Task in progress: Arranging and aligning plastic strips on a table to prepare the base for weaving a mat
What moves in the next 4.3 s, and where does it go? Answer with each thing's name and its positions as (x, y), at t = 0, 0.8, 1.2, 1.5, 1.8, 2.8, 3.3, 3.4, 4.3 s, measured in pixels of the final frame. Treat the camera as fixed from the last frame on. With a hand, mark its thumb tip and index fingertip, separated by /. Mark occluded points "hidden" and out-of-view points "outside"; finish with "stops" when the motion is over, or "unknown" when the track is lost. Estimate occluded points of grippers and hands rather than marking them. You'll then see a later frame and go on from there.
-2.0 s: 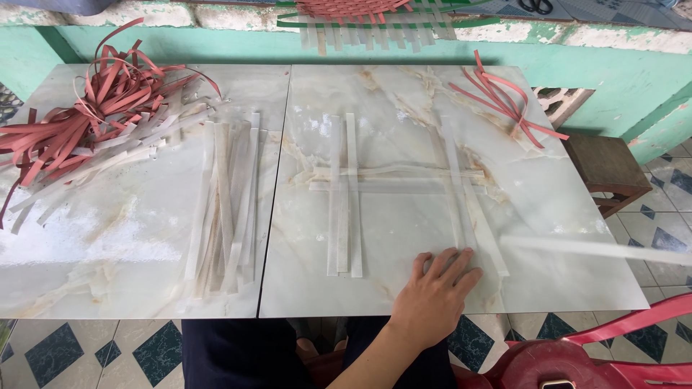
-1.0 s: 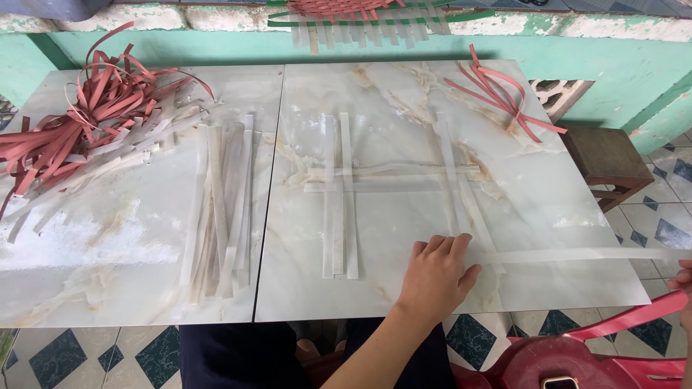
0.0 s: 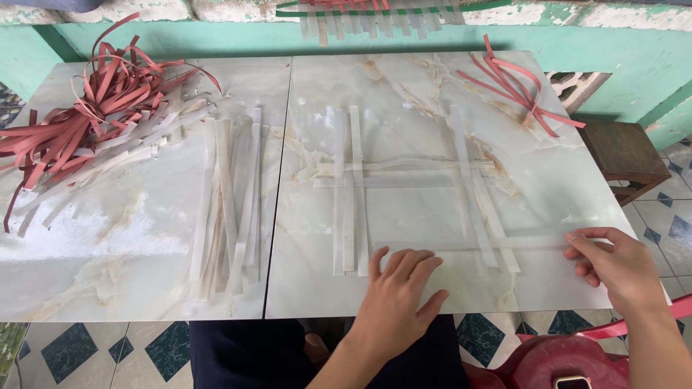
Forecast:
translucent plastic strip: (476, 244) (456, 235) (452, 229) (444, 229) (447, 230) (435, 226) (425, 227) (426, 227) (443, 226)
left hand: (442, 292)/(440, 262) (359, 264)/(356, 225) (358, 261)/(351, 224) (354, 256)/(347, 221) (349, 257)/(344, 219) (341, 258)/(331, 212) (340, 258)/(330, 213) (339, 256)/(331, 213) (346, 254)/(340, 227)
right hand: (568, 234)/(573, 239) (388, 253)/(381, 228) (390, 245)/(382, 230) (396, 247)/(389, 233) (403, 249)/(396, 235) (390, 246)/(371, 233) (370, 246)/(361, 234) (372, 246)/(363, 234) (404, 236)/(390, 227)

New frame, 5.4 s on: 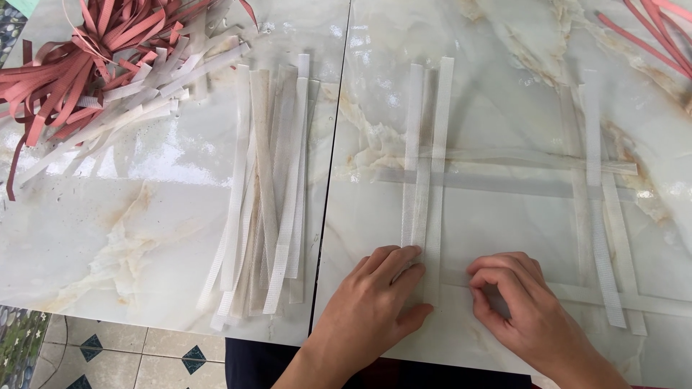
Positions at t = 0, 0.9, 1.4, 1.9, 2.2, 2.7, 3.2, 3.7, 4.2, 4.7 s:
translucent plastic strip: (573, 294) (577, 294) (578, 292) (581, 297) (575, 292) (552, 293) (529, 289) (528, 293) (528, 293) (540, 297)
left hand: (425, 304)/(416, 279) (428, 314)/(427, 239) (409, 294)/(439, 245) (411, 297)/(439, 253) (416, 302)/(429, 259) (425, 309)/(425, 255) (426, 309)/(426, 251) (417, 227)/(397, 186) (436, 227)/(415, 182) (391, 307)/(393, 262)
right hand: (476, 288)/(478, 290) (461, 292)/(453, 279) (466, 292)/(464, 277) (471, 299)/(471, 283) (464, 305)/(473, 270) (468, 301)/(473, 266) (467, 300)/(467, 268) (666, 232)/(683, 210) (622, 233)/(658, 205) (653, 317)/(679, 261)

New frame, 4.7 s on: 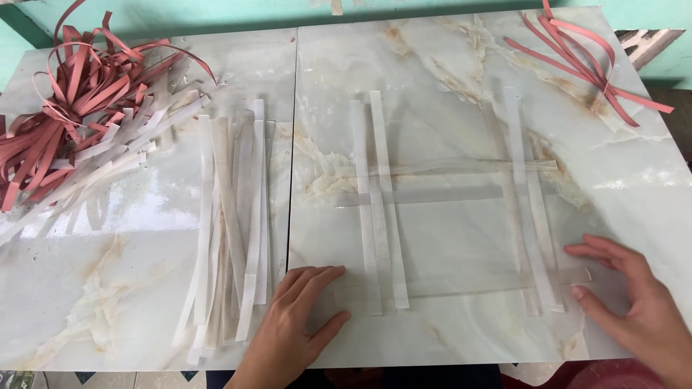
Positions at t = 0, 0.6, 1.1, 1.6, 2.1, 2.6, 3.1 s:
translucent plastic strip: (463, 284) (460, 274) (466, 259) stops
left hand: (347, 314)/(344, 273) (343, 280)/(347, 253) (390, 305)/(372, 260) (415, 288)/(382, 222) (401, 245)/(405, 207) (393, 233)/(402, 200) (406, 247)/(399, 206)
right hand: (576, 292)/(586, 239) (573, 285)/(593, 240) (561, 303)/(609, 238) (588, 241)/(589, 224) (502, 196)/(535, 177) (496, 186)/(523, 168) (537, 189)/(543, 165)

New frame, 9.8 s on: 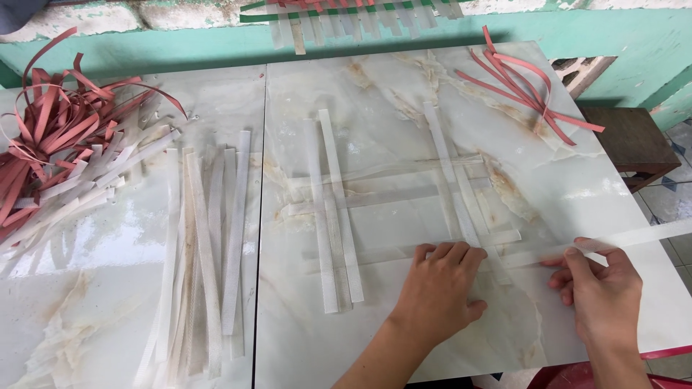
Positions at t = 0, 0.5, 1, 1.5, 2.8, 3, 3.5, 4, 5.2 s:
translucent plastic strip: (600, 244) (596, 243) (567, 239) (535, 257) (469, 268) (473, 270) (468, 270) (461, 270) (456, 270)
left hand: (476, 304)/(478, 262) (482, 296)/(478, 260) (474, 299)/(480, 259) (473, 298)/(479, 261) (419, 307)/(410, 274) (355, 302)/(339, 258) (351, 309)/(348, 279) (341, 309)/(342, 276) (343, 303)/(341, 264)
right hand: (571, 246)/(577, 246) (557, 252)/(565, 253) (510, 263)/(515, 280) (587, 230)/(631, 206) (448, 293)/(448, 277) (385, 288)/(376, 267) (379, 286)/(367, 278) (373, 294)/(358, 286) (377, 295)/(359, 289)

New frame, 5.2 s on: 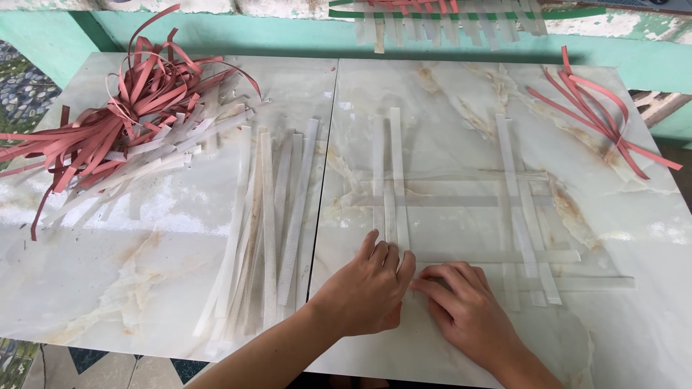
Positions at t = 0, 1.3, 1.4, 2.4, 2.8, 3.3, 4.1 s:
translucent plastic strip: (519, 284) (504, 286) (503, 286) (504, 286) (503, 286) (505, 286) (502, 281)
left hand: (397, 296)/(401, 258) (398, 300)/(398, 251) (393, 308)/(396, 250) (384, 306)/(389, 250) (386, 305)/(389, 250) (371, 280)/(387, 252) (390, 293)/(393, 255)
right hand: (431, 295)/(414, 286) (428, 295)/(418, 285) (427, 292)/(421, 287) (429, 291)/(424, 283) (429, 291)/(425, 284) (431, 291)/(426, 284) (418, 285)/(416, 275)

